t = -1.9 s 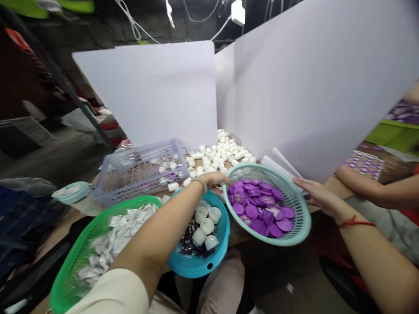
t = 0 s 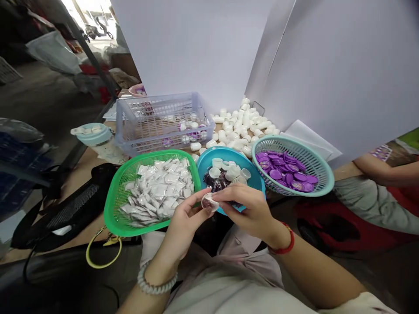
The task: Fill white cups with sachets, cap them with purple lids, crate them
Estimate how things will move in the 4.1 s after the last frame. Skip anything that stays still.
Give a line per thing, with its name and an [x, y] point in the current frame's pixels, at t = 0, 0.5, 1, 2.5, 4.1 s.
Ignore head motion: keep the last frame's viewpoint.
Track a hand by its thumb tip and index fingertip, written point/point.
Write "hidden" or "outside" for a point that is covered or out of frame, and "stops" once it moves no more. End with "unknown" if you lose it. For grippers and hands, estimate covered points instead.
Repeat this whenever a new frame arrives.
small white cup: [210, 202] [214, 194] [213, 211] [236, 186] [198, 120]
single white sachet: [211, 197] [214, 192] [206, 170] hidden hidden
round purple lid: hidden hidden hidden [240, 179] [200, 117]
left hand: [216, 206]/[211, 189] [217, 194]/[215, 183] [207, 205]/[216, 198] [240, 186]/[236, 174] [176, 191]/[177, 180]
right hand: [221, 202]/[213, 204] [225, 215]/[213, 199] [208, 168]/[208, 169] [244, 199]/[242, 181] [197, 118]/[199, 113]

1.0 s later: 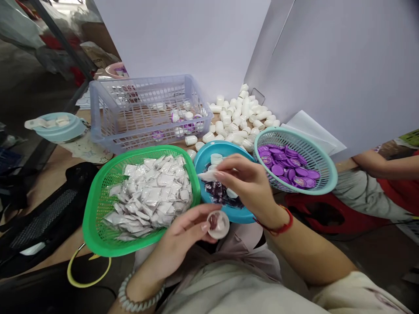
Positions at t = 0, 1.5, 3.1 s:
small white cup: [218, 224] [246, 194] [193, 109]
round purple lid: hidden [252, 187] [195, 106]
left hand: [212, 218]/[219, 206] [251, 194]/[244, 178] [171, 198]/[171, 183]
right hand: [211, 173]/[211, 174] [255, 210]/[257, 193] [192, 108]/[194, 101]

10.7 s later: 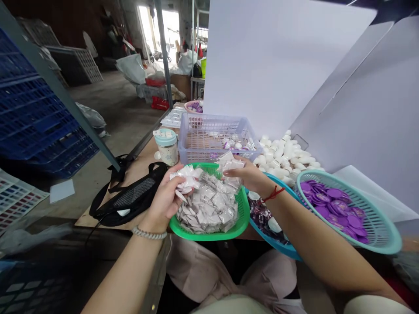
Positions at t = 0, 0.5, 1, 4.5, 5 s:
green basket of sachets: [209, 202] [209, 202] [209, 202] [359, 235] [326, 214]
handful of white sachets: [187, 179] [201, 186] [194, 182] hidden hidden
handful of white sachets: [229, 165] [233, 162] [237, 161] hidden hidden
left hand: [188, 178]/[182, 167] [203, 181]/[197, 171] [195, 180]/[189, 167] unknown
right hand: [223, 174]/[221, 163] [226, 163]/[224, 161] [231, 163]/[231, 154] unknown

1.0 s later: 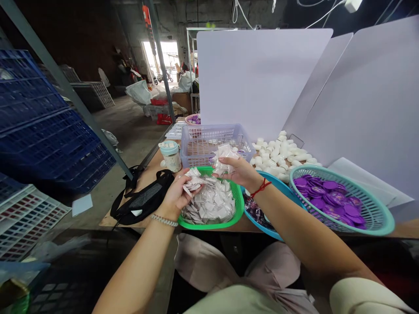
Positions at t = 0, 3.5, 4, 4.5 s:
green basket of sachets: [209, 199] [349, 220] [320, 204] [345, 236]

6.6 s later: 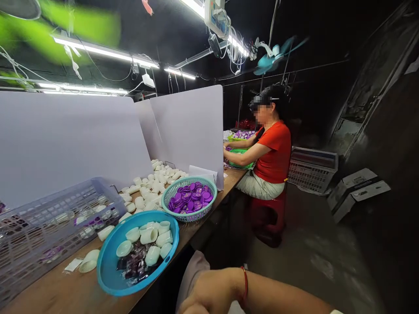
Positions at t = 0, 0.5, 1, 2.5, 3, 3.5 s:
green basket of sachets: [240, 159] [240, 159] [240, 159] [240, 159] [270, 182] [264, 195]

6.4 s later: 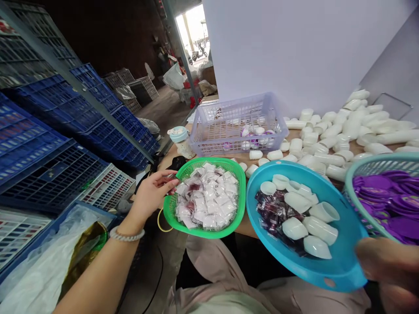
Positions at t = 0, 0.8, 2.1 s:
left hand: [180, 179]/[176, 171] [190, 191]/[196, 181] [187, 183]/[186, 182]

